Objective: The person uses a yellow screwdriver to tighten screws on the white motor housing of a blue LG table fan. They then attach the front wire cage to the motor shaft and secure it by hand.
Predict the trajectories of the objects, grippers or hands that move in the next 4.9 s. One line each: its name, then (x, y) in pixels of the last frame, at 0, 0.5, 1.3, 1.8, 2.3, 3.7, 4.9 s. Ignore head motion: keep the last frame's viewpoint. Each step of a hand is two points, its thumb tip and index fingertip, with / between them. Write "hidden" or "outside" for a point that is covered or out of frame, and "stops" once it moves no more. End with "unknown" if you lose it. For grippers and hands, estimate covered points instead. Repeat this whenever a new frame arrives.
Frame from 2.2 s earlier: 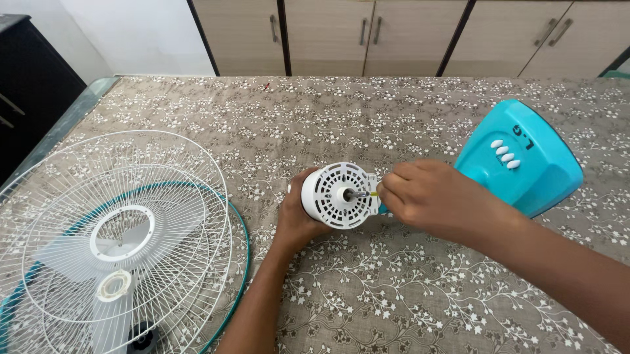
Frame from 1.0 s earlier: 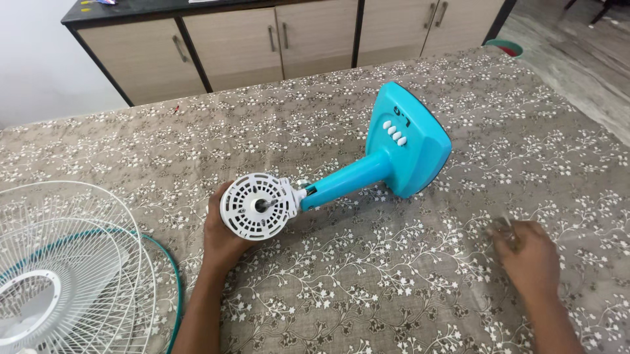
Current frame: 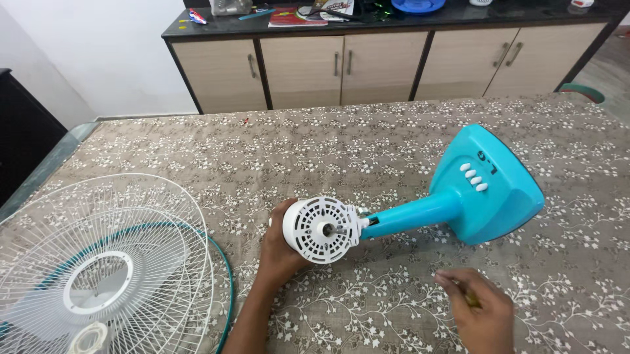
blue LG table fan with white motor housing: (438, 207) (434, 204) (429, 204) (430, 205) (440, 197) (445, 196) (446, 197)
yellow screwdriver: (470, 296) (365, 202) (326, 203) (313, 194) (327, 183) (321, 200) (318, 203)
left hand: (327, 255)/(295, 201) (319, 248)/(288, 196) (318, 245)/(286, 193) (318, 242)/(287, 194) (318, 243)/(285, 195) (322, 246)/(288, 198) (323, 247)/(289, 198)
right hand: (444, 281)/(443, 273) (339, 207)/(334, 197) (309, 215)/(307, 202) (305, 214)/(307, 202) (326, 196)/(321, 176) (347, 209)/(326, 195) (341, 210)/(325, 197)

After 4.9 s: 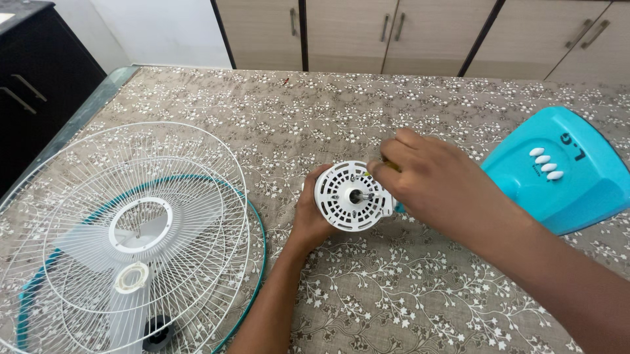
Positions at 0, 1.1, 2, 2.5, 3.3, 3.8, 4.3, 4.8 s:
blue LG table fan with white motor housing: (509, 185) (522, 178) (519, 180) (526, 177) (522, 177) (534, 168) (515, 177) (522, 170)
yellow screwdriver: (370, 173) (373, 171) (368, 175) (371, 174) (370, 173) (370, 168) (376, 161) (370, 169)
right hand: (395, 183)/(379, 168) (401, 176)/(388, 164) (399, 181)/(383, 166) (397, 181)/(382, 163) (373, 183)/(394, 166) (396, 170)/(380, 155) (362, 172)/(371, 144) (412, 178)/(380, 151)

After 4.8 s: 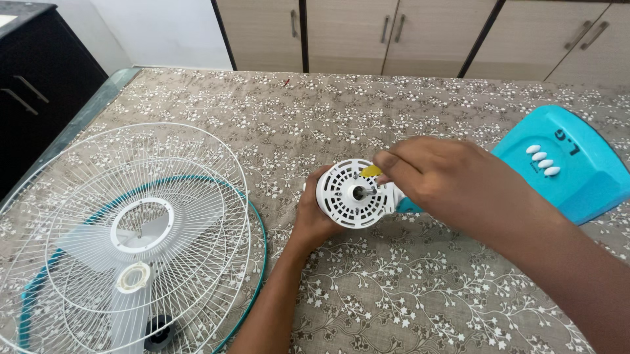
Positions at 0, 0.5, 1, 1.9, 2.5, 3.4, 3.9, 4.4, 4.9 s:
blue LG table fan with white motor housing: (522, 172) (517, 180) (508, 185) (537, 174) (528, 195) (514, 191) (525, 182) (523, 187) (515, 187)
yellow screwdriver: (371, 171) (372, 176) (378, 168) (378, 173) (390, 185) (389, 177) (386, 168) (379, 171) (388, 166)
right hand: (413, 180)/(381, 153) (376, 171)/(412, 175) (385, 178)/(387, 161) (377, 168)/(399, 155) (396, 173)/(440, 198) (415, 190)/(406, 167) (410, 176)/(415, 157) (388, 171)/(421, 169) (405, 160)/(415, 161)

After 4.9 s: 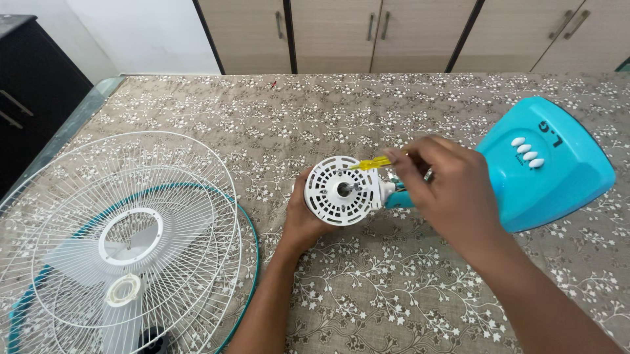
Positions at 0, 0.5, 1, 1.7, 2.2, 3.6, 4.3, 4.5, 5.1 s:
blue LG table fan with white motor housing: (502, 179) (501, 177) (504, 175) (514, 176) (506, 179) (483, 186) (484, 186) (483, 185) (496, 179)
yellow screwdriver: (373, 163) (396, 182) (391, 182) (383, 175) (385, 177) (366, 204) (360, 204) (363, 202) (394, 188)
right hand: (390, 156)/(400, 157) (442, 192)/(422, 169) (428, 188)/(414, 171) (400, 177)/(406, 157) (396, 173)/(408, 166) (388, 222)/(375, 202) (386, 215)/(381, 205) (372, 213)/(387, 209) (415, 201)/(402, 181)

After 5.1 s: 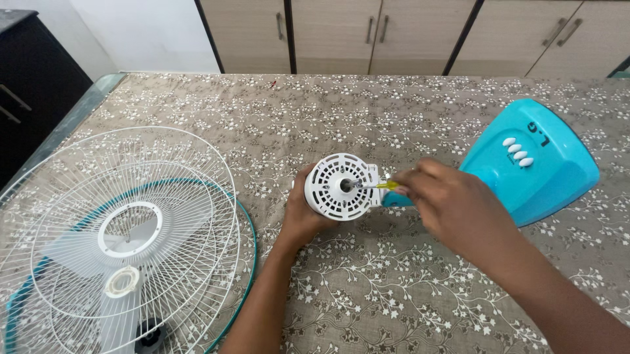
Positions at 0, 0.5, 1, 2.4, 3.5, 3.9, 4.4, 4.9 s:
blue LG table fan with white motor housing: (487, 177) (482, 180) (482, 179) (527, 179) (472, 185) (476, 186) (481, 181) (489, 173)
yellow screwdriver: (389, 185) (382, 183) (371, 182) (397, 156) (341, 181) (338, 185) (347, 175) (373, 166)
right hand: (410, 197)/(397, 178) (407, 196)/(389, 178) (401, 195)/(380, 179) (409, 163)/(412, 156) (365, 203)/(343, 183) (359, 194)/(349, 182) (360, 174)/(363, 169) (392, 174)/(379, 158)

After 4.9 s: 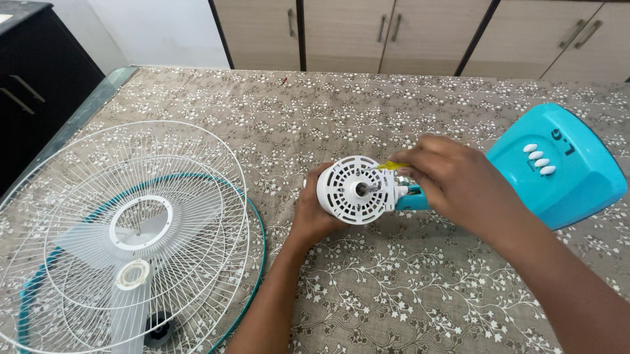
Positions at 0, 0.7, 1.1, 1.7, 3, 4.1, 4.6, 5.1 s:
blue LG table fan with white motor housing: (510, 177) (513, 179) (506, 181) (503, 187) (505, 189) (493, 194) stops
yellow screwdriver: (391, 166) (381, 171) (385, 169) (405, 190) (404, 191) (397, 218) (392, 219) (389, 220)
right hand: (410, 175)/(397, 158) (384, 168)/(405, 169) (391, 153)/(413, 175) (423, 198)/(416, 184) (424, 201)/(412, 186) (427, 238)/(410, 220) (429, 239)/(405, 217) (415, 244)/(397, 215)

